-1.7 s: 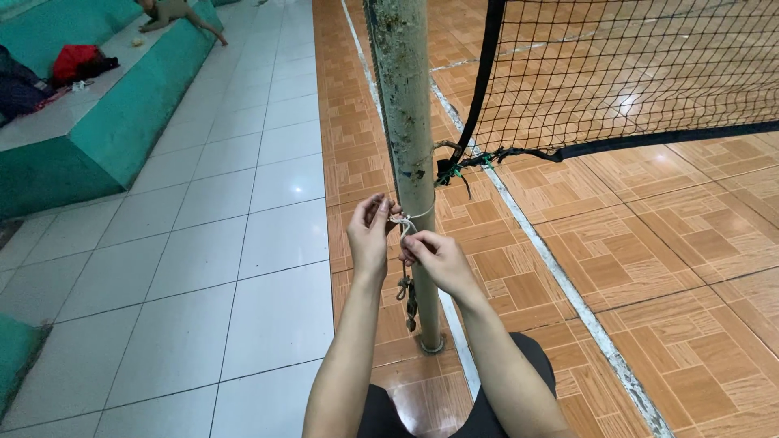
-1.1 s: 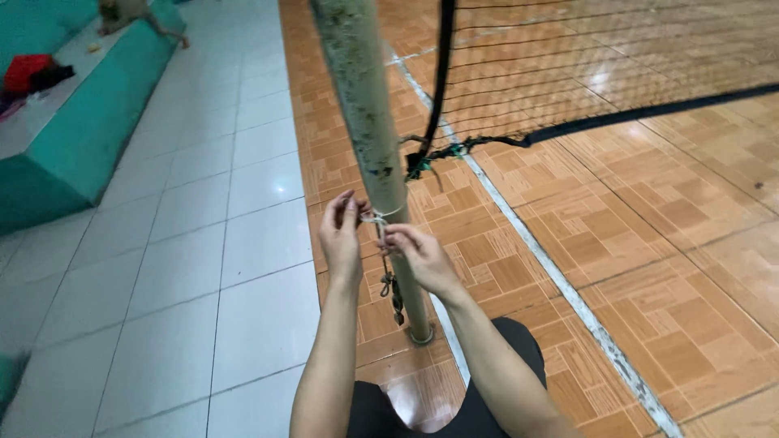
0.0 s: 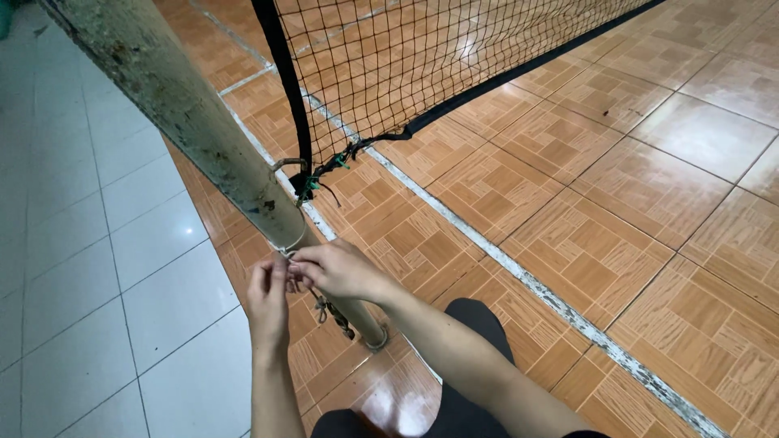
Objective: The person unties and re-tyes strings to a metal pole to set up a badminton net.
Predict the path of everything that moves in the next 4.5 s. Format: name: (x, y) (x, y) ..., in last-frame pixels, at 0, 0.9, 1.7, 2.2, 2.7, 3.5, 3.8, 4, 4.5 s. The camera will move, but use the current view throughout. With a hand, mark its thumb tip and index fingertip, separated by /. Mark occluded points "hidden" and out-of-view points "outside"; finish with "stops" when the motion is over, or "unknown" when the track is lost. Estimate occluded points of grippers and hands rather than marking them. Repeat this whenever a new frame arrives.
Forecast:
thin white string: (287, 252) (288, 263) (287, 285) (277, 264) (274, 269) (289, 256) (286, 261) (280, 258) (264, 262)
left hand: (284, 260)/(289, 262) (280, 270)/(285, 268) (276, 298)/(284, 293) (261, 280)/(271, 274) (262, 283)/(269, 276) (270, 249)/(274, 254) (263, 275)/(272, 264) (270, 276)/(275, 265) (247, 268)/(242, 255)
right hand: (298, 269)/(292, 276) (306, 267)/(298, 267) (305, 295)/(299, 300) (295, 278)/(286, 277) (285, 293)/(287, 277) (301, 272)/(296, 271) (303, 274)/(298, 268) (292, 276)/(286, 274) (282, 274)/(276, 275)

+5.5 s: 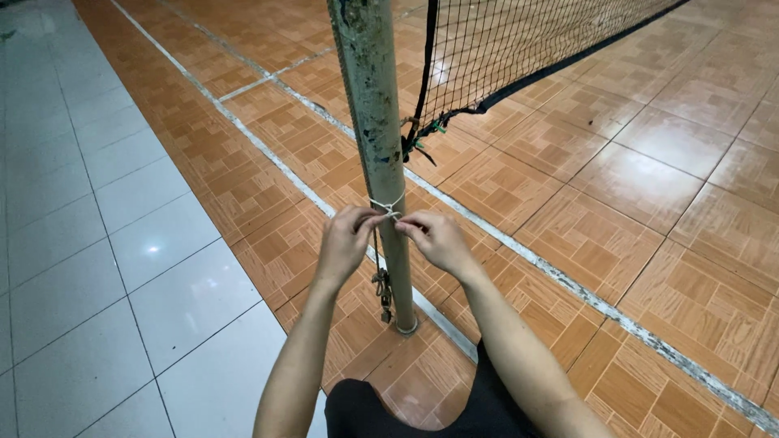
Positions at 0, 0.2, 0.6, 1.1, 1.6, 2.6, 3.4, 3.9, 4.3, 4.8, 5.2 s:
left hand: (376, 220)/(378, 215) (383, 221)/(384, 217) (381, 220)/(382, 211) (379, 218)/(372, 207) (363, 212)/(371, 206) (396, 224)/(388, 210) (377, 222)/(376, 215) (391, 239)/(390, 234) (390, 228)/(387, 222) (398, 233)/(391, 232) (398, 256)/(399, 257)
right hand: (401, 229)/(400, 228) (391, 228)/(410, 217) (392, 229)/(394, 214) (397, 225)/(400, 214) (403, 220)/(401, 209) (398, 231)/(398, 219) (406, 252)/(405, 249) (396, 235)/(393, 231) (389, 246)/(395, 231) (406, 232)/(410, 221) (389, 234)/(390, 225)

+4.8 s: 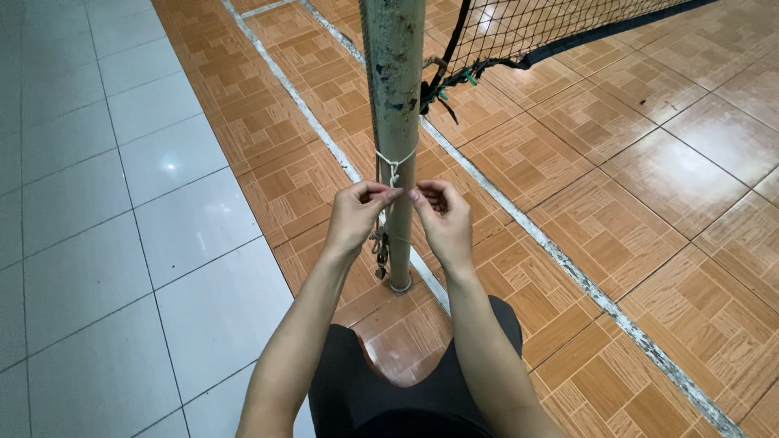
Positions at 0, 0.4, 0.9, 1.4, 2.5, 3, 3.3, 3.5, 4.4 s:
thin white string: (394, 170) (395, 176) (396, 165) (389, 160) (379, 189) (408, 154) (403, 157) (402, 161) (438, 136)
left hand: (402, 195)/(395, 192) (397, 219)/(399, 219) (389, 176)/(383, 162) (375, 165)/(373, 159) (372, 169)/(380, 164) (368, 173)/(378, 166) (377, 186)/(380, 185) (375, 187)/(376, 176) (371, 247)/(375, 234)
right hand: (410, 194)/(417, 184) (391, 194)/(395, 184) (407, 179)/(405, 176) (404, 162)/(414, 154) (389, 179)/(387, 175) (404, 181)/(400, 163) (394, 189)/(391, 178) (386, 194)/(388, 181) (382, 247)/(382, 239)

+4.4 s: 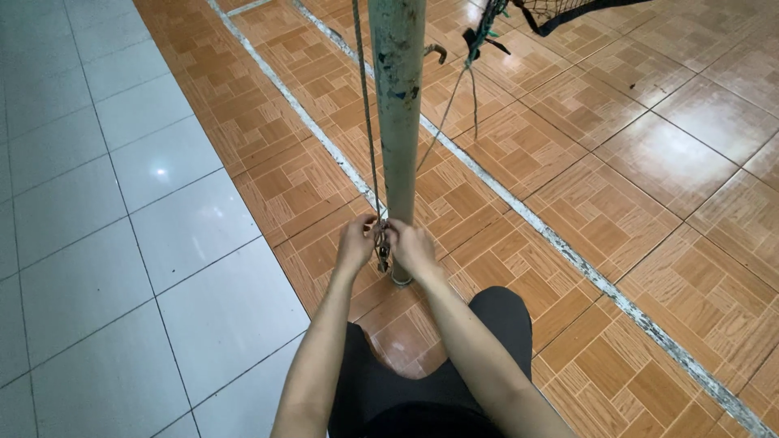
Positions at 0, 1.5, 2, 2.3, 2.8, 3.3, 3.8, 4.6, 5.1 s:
twisted tan rope: (379, 217) (376, 229) (388, 223) (387, 222) (387, 227) (383, 228) (386, 233) (380, 232) (383, 239)
left hand: (375, 235)/(378, 221) (378, 240)/(381, 249) (373, 244)/(376, 242) (393, 228)/(390, 230) (388, 237)/(385, 228) (381, 241)/(376, 230) (388, 274)/(395, 264) (372, 235)/(375, 230) (371, 258)/(374, 253)
right hand: (386, 234)/(384, 226) (379, 234)/(377, 247) (391, 225)/(390, 231) (394, 228)/(390, 233) (397, 256)/(389, 261) (409, 245)/(417, 236) (386, 246)/(390, 243) (389, 263)/(386, 255) (387, 253)/(384, 246)

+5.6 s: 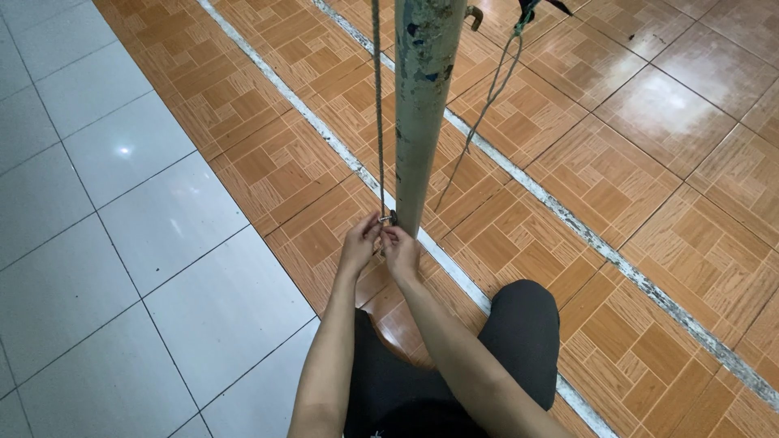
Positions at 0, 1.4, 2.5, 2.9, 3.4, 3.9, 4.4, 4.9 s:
twisted tan rope: (383, 219) (357, 226) (357, 189) (347, 181) (341, 137) (327, 82) (333, 9) outside
left hand: (379, 231)/(378, 214) (363, 233)/(361, 230) (362, 193)/(375, 194) (354, 201)/(366, 201) (364, 209)/(367, 201) (348, 112)/(350, 87) (364, 155)/(368, 139) outside
right hand: (384, 235)/(384, 231) (381, 241)/(376, 235) (368, 233)/(364, 226) (360, 185)/(354, 170) (349, 155)/(342, 140) (355, 169)/(341, 156) (342, 15)/outside (353, 50)/(338, 24)

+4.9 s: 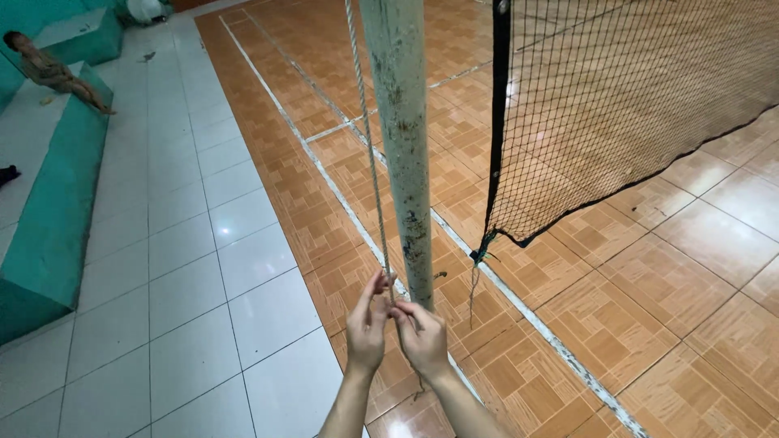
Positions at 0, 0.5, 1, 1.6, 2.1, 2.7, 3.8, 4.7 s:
twisted tan rope: (387, 265) (391, 218) (399, 209) (396, 212) (394, 213) (406, 212) (440, 149) (426, 154)
left hand: (383, 300)/(380, 272) (406, 303)/(413, 297) (420, 307)/(429, 307) (422, 307)/(428, 296) (425, 306)/(427, 297) (401, 236)/(406, 217) (461, 145)/(469, 140) (431, 189)/(440, 176)
right hand: (395, 313)/(390, 303) (395, 243)/(399, 211) (401, 224)/(393, 210) (402, 227)/(393, 217) (401, 231)/(394, 219) (415, 223)/(406, 220) (450, 212)/(444, 211) (428, 166)/(425, 155)

